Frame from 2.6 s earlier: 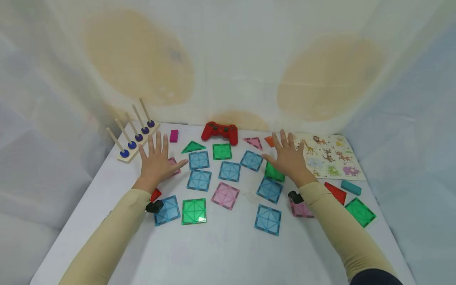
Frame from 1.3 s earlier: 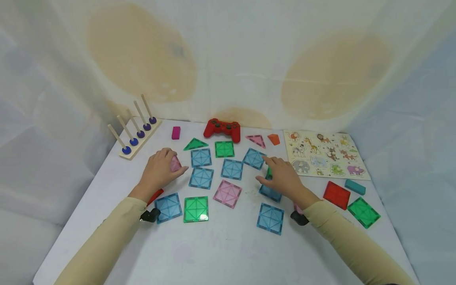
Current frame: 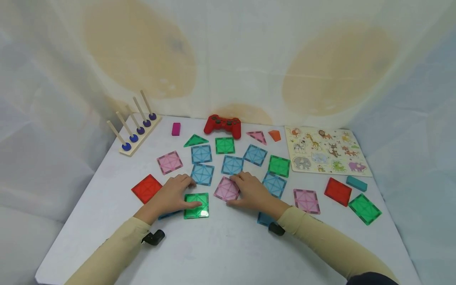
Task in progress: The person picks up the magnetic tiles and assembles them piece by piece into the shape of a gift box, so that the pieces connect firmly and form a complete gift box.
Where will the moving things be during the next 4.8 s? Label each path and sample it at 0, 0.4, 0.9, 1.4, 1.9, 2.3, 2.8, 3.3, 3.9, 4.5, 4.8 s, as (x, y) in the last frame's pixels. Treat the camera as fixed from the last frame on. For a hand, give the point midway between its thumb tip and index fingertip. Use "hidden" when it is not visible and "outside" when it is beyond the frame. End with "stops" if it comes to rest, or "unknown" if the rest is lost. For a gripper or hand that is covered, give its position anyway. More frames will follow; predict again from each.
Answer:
green square magnetic tile: (197, 206) (197, 205) (199, 204) (211, 202) (219, 195) (221, 195) (221, 195) stops
pink square magnetic tile: (227, 190) (236, 191) (240, 191) (242, 193) (244, 196) stops
left hand: (200, 196) (204, 202) (205, 205) (216, 202) (223, 197) (226, 196) (225, 196) (223, 196) (213, 179) (203, 172) (205, 172)
right hand: (230, 190) (236, 192) (241, 193) (240, 194) (242, 198) (241, 198) (232, 197) (232, 196) stops

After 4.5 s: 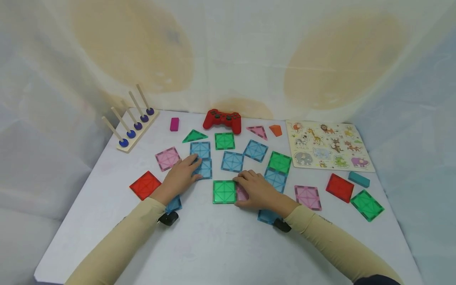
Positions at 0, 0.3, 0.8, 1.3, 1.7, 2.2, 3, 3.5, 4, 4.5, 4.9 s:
blue square magnetic tile: (202, 169) (203, 170) (201, 175) (199, 182) (203, 186) stops
blue square magnetic tile: (269, 215) (269, 215) (269, 215) (269, 215) (269, 215) (269, 215) (269, 215) (269, 215) (269, 215) (271, 212) (271, 204)
blue square magnetic tile: (275, 180) (275, 180) (275, 180) (275, 180) (275, 180) (275, 180) (272, 179) (270, 179) (273, 175) (277, 170) (277, 170)
left hand: (203, 169) (204, 169) (203, 173) (203, 181) (207, 186) (216, 187) stops
right hand: (235, 192) (235, 192) (235, 192) (235, 190) (234, 189) (233, 189) (253, 184) (267, 180) (269, 177) (266, 205) (266, 204)

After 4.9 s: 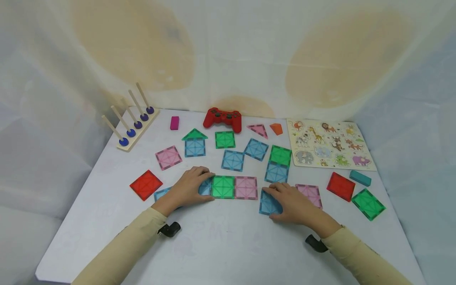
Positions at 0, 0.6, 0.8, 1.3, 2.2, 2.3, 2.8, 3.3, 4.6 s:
green square magnetic tile: (223, 187) (223, 187) (223, 187) (222, 188) (214, 184) (214, 184) (214, 184) (214, 184) (210, 180)
pink square magnetic tile: (246, 188) (246, 188) (246, 188) (245, 189) (237, 186) (236, 186) (236, 186) (236, 186) (232, 182)
blue square magnetic tile: (203, 187) (203, 187) (203, 187) (202, 187) (195, 183) (195, 183) hidden hidden (193, 179)
blue square magnetic tile: (271, 203) (269, 192) (269, 192) (267, 192) (259, 188) (259, 188) (259, 189) (259, 189) (251, 186)
blue square magnetic tile: (233, 160) (233, 160) (233, 160) (233, 160) (233, 160) (233, 160) (233, 160) (232, 159) (237, 184)
right hand: (266, 203) (265, 193) (264, 193) (261, 194) (252, 189) (251, 188) (241, 163) (234, 160) (239, 185)

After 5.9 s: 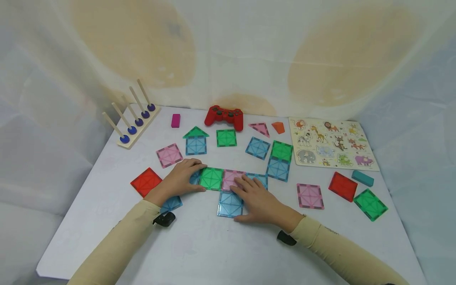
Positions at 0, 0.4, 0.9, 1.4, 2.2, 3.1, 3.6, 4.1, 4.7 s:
green square magnetic tile: (211, 179) (211, 179) (211, 179) (211, 179) (211, 179) (215, 178) (218, 176) (222, 173) (225, 172)
pink square magnetic tile: (234, 180) (234, 180) (234, 180) (234, 180) (234, 180) (237, 179) (240, 177) (244, 174) (247, 173)
blue square magnetic tile: (193, 177) (194, 177) (194, 177) (194, 177) (195, 177) (198, 176) (200, 175) (205, 173) (205, 173)
blue square magnetic tile: (258, 181) (258, 181) (258, 181) (258, 181) (258, 181) (260, 182) (262, 179) (266, 175) (268, 171)
blue square magnetic tile: (230, 205) (231, 205) (231, 205) (231, 205) (231, 205) (236, 202) (239, 200) (244, 197) (247, 195)
blue square magnetic tile: (278, 169) (278, 169) (275, 170) (277, 167) (279, 156) (278, 168) (277, 177) (272, 195) (269, 196)
left hand: (207, 178) (207, 178) (207, 177) (207, 178) (208, 177) (211, 176) (214, 175) (218, 172) (218, 172)
right hand: (233, 204) (236, 199) (265, 173) (277, 170) (281, 156) (277, 172) (276, 180) (270, 198) (268, 197)

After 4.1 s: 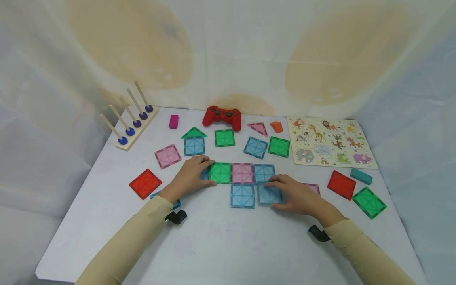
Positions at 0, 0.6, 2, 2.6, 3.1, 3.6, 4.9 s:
left hand: (216, 173) (217, 172) (198, 152) (197, 146) (196, 145) (198, 147) (198, 149)

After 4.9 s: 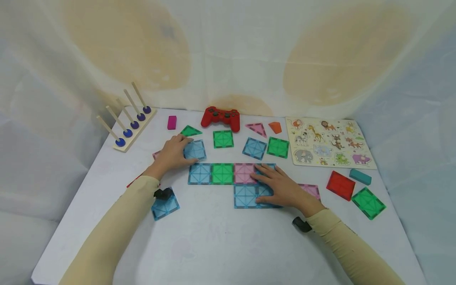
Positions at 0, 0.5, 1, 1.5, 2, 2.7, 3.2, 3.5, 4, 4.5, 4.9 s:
blue square magnetic tile: (195, 150) (209, 171) (219, 193) (222, 195) stops
blue square magnetic tile: (165, 204) (165, 204) (165, 204) (165, 204) (165, 204) (165, 204) (166, 202) (172, 197) (197, 195) (202, 194) (202, 195)
left hand: (197, 151) (213, 171) (222, 191) (226, 197) (223, 194) (187, 188) (176, 199) (183, 197) (207, 195) (211, 191) (218, 188)

